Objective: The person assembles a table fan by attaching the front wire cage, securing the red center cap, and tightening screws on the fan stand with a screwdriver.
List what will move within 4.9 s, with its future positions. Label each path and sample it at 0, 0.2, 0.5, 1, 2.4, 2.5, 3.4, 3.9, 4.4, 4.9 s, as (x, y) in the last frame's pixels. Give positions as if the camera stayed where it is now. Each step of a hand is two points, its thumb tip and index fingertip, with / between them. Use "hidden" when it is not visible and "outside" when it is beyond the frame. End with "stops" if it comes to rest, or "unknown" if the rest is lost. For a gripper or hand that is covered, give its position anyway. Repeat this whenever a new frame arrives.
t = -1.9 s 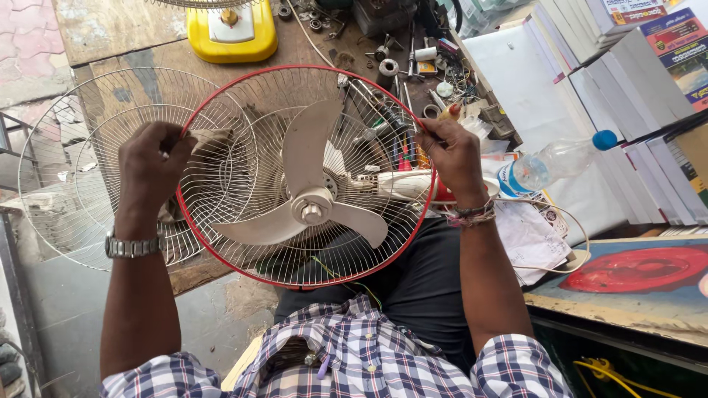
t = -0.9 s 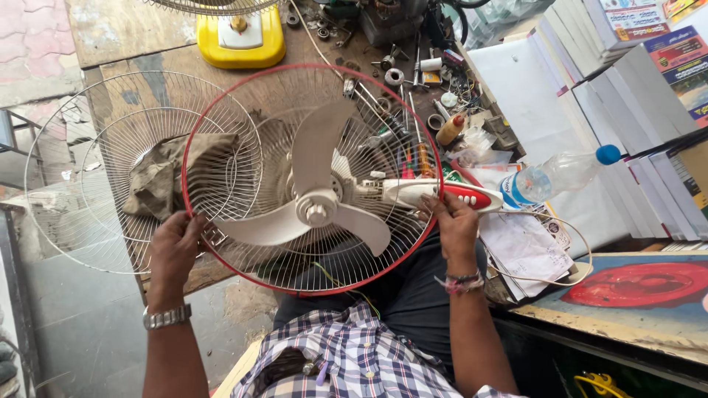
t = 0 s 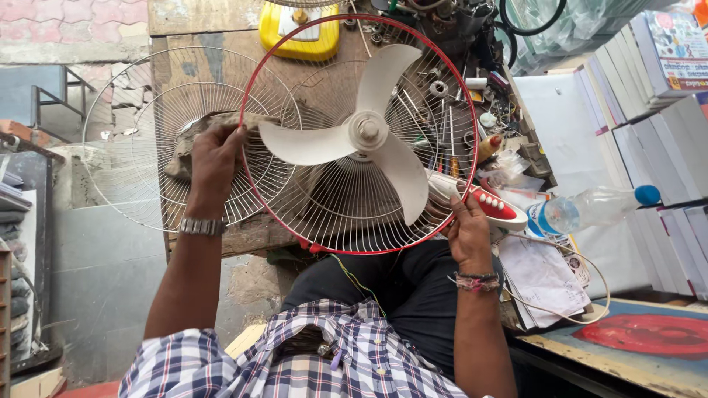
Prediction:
table fan with white blades and red-rimmed rear guard: (365, 142) (363, 141) (358, 150) (362, 151) (363, 130) (369, 127) (364, 132) (368, 130) (375, 117) (369, 127)
left hand: (242, 130)/(246, 131) (247, 112)/(244, 110) (294, 47)/(283, 60) (303, 37)/(289, 41) (237, 154)/(229, 147) (266, 179)/(264, 171) (306, 185)/(280, 167) (344, 235)/(340, 232) (352, 217)/(353, 212) (304, 213)/(306, 209)
right hand: (455, 199)/(453, 187) (448, 203)/(450, 185) (448, 205)/(457, 183) (451, 201)/(460, 183) (451, 187)/(454, 171) (453, 184)/(456, 168) (428, 212)/(457, 185) (404, 238)/(404, 226) (407, 218)/(408, 208) (402, 233)/(403, 227)

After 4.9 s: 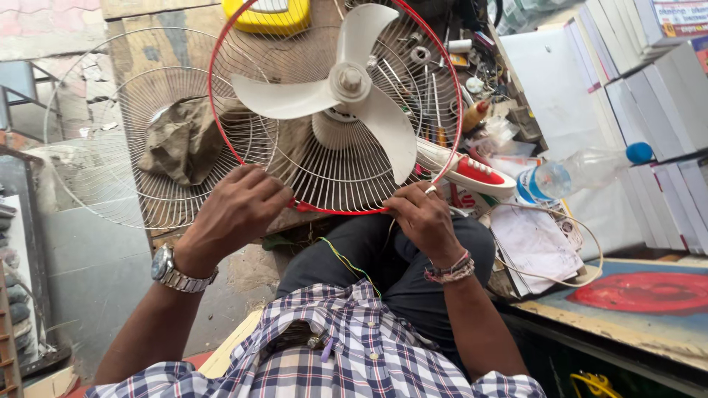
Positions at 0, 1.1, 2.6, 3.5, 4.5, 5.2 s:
front wire cage with red center cap: (160, 128) (160, 128) (160, 128) (76, 83) (329, 62) (344, 77)
crumpled khaki rag: (186, 138) (186, 138) (186, 138) (116, 111) (246, 171) (246, 171)
left hand: (283, 198)/(285, 194) (219, 79)/(204, 69) (116, 119)/(32, 112) (15, 182)/outside (317, 238)/(326, 238) (190, 77)/(204, 74)
right hand: (389, 211)/(389, 205) (386, 221)/(383, 214) (384, 221)/(384, 210) (347, 251)/(350, 230) (475, 171)/(476, 102) (473, 131)/(452, 122)

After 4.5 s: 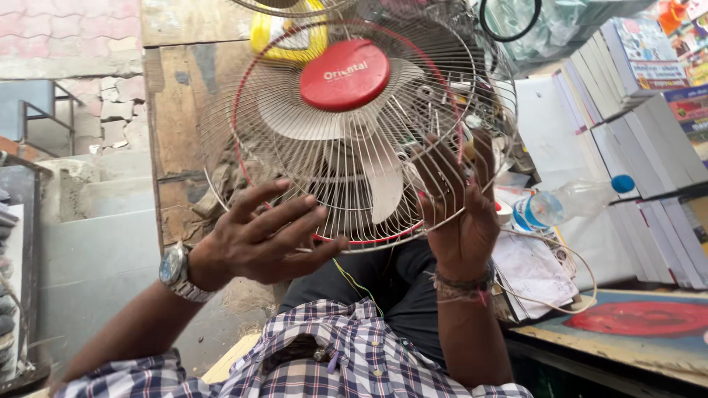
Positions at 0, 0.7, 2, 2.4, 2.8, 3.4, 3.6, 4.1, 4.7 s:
table fan with white blades and red-rimmed rear guard: (354, 127) (354, 127) (354, 127) (354, 127) (354, 127) (354, 127) (354, 127) (356, 136) (352, 143)
front wire cage with red center cap: (348, 94) (355, 109) (360, 118) (358, 121) (356, 123) (363, 118) (363, 119) (362, 120) (358, 133)
left hand: (333, 247)/(345, 244) (221, 100)/(230, 99) (248, 128)/(235, 122) (260, 139)/(239, 128) (226, 111)/(218, 99) (245, 100)/(237, 78) (248, 104)/(237, 82) (255, 108)/(240, 91) (262, 150)/(227, 122)
right hand: (480, 190)/(480, 132) (474, 162)/(454, 153) (464, 154)/(470, 136) (468, 157)/(468, 134) (479, 150)/(475, 134) (465, 166)/(472, 131) (465, 169)/(472, 133) (441, 160)/(464, 132) (458, 143)/(470, 131)

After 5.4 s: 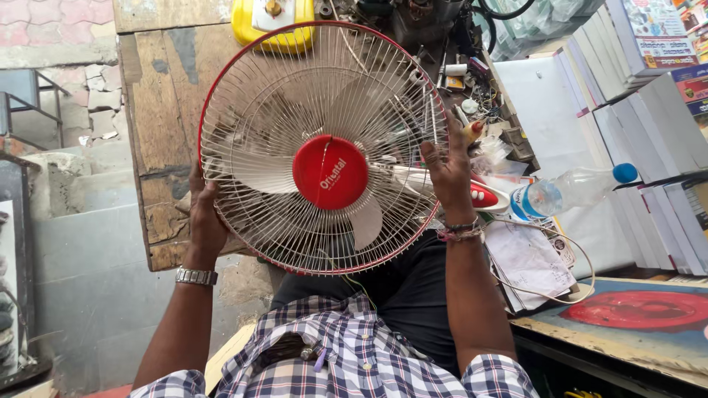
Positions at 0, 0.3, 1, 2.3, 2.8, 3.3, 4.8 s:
table fan with white blades and red-rimmed rear guard: (327, 161) (325, 172) (328, 180) (327, 182) (327, 182) (332, 148) (339, 125)
front wire cage with red center cap: (330, 171) (326, 190) (326, 200) (327, 203) (327, 205) (331, 147) (342, 106)
left hand: (211, 185)/(204, 156) (214, 197)/(207, 168) (222, 206)/(209, 174) (229, 210)/(208, 178) (224, 217)/(213, 188) (235, 172)/(199, 142) (248, 139)/(201, 113)
right hand: (425, 146)/(450, 112) (443, 157)/(446, 130) (448, 148)/(443, 136) (415, 69)/(429, 96) (448, 199)/(449, 175) (453, 148)/(449, 144) (414, 212)/(414, 210)

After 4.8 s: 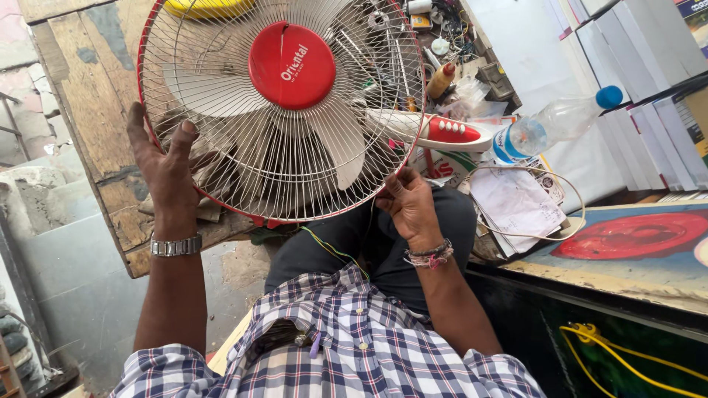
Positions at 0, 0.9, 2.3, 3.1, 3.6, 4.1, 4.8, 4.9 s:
front wire cage with red center cap: (292, 69) (297, 64) (291, 61) (300, 54) (294, 61) (291, 70) stops
left hand: (193, 124)/(138, 102) (195, 119)/(145, 95) (284, 209)/(285, 202) (297, 202)/(295, 197) (283, 199)/(279, 199) (277, 200)/(239, 190) (203, 196)/(168, 198) (196, 174)/(115, 173)
right hand: (391, 172)/(392, 169) (345, 226)/(346, 220) (326, 214)/(306, 147) (336, 209)/(318, 131) (342, 208)/(339, 151) (385, 177)/(384, 177) (399, 167)/(395, 163) (396, 167)/(393, 164)

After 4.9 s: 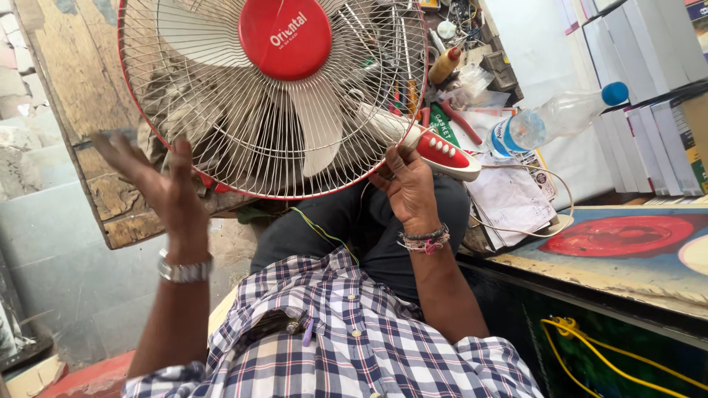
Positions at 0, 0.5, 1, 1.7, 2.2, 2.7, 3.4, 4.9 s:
table fan with white blades and red-rimmed rear guard: (281, 64) (282, 65) (284, 72) (284, 85) (281, 89) (290, 77) (293, 56) (290, 48)
front wire cage with red center cap: (285, 38) (287, 43) (287, 58) (287, 84) (285, 90) (295, 67) (298, 23) (298, 20)
left hand: (185, 142)/(95, 136) (202, 132)/(132, 108) (143, 124)/(151, 113) (96, 27)/(133, 36) outside/(144, 6) outside (138, 88)/(132, 51) (228, 159)/(223, 141)
right hand: (394, 151)/(391, 148) (408, 139)/(402, 139) (410, 130)/(410, 124) (396, 136)/(403, 101) (396, 134)/(407, 98) (408, 114)/(413, 86) (428, 80)/(415, 62) (433, 91)/(424, 81)

